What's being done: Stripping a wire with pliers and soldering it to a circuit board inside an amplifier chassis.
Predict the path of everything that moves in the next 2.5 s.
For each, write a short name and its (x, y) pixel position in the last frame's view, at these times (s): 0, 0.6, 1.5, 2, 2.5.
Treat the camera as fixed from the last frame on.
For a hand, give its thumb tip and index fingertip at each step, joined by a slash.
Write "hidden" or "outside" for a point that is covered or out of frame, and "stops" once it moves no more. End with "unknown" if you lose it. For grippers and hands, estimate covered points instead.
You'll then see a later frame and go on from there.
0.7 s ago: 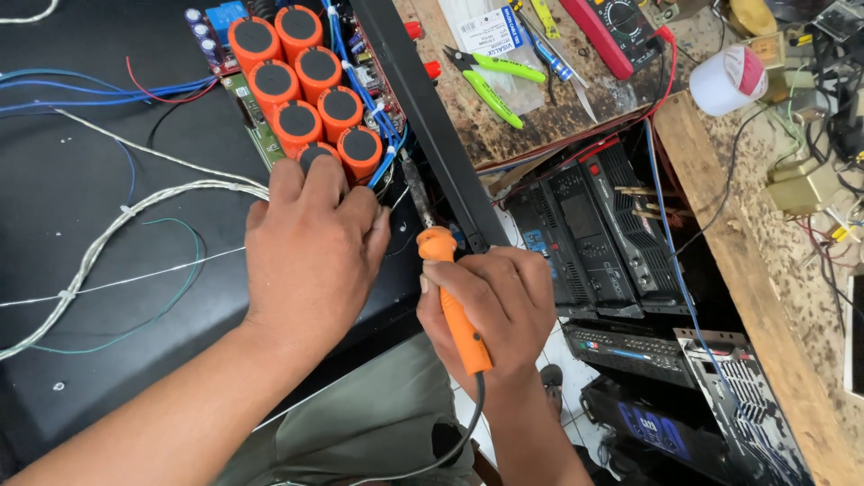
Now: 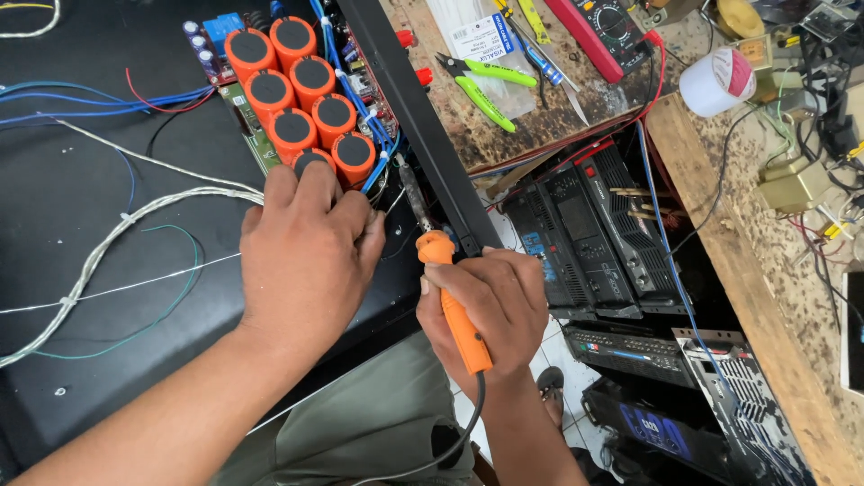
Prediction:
orange-handled soldering iron: (439, 262) (469, 292) (538, 324) (529, 330) (526, 333)
thin silver solder wire: (227, 258) (195, 310) (272, 366) (264, 380) (264, 378)
left hand: (370, 210)/(341, 228) (355, 249)/(336, 251) (263, 382)/(249, 398) (260, 397)/(243, 415) (258, 392)/(244, 415)
right hand: (441, 269)/(432, 273) (471, 309)/(473, 301) (593, 338)/(575, 332) (588, 342)/(569, 342) (588, 344)/(567, 340)

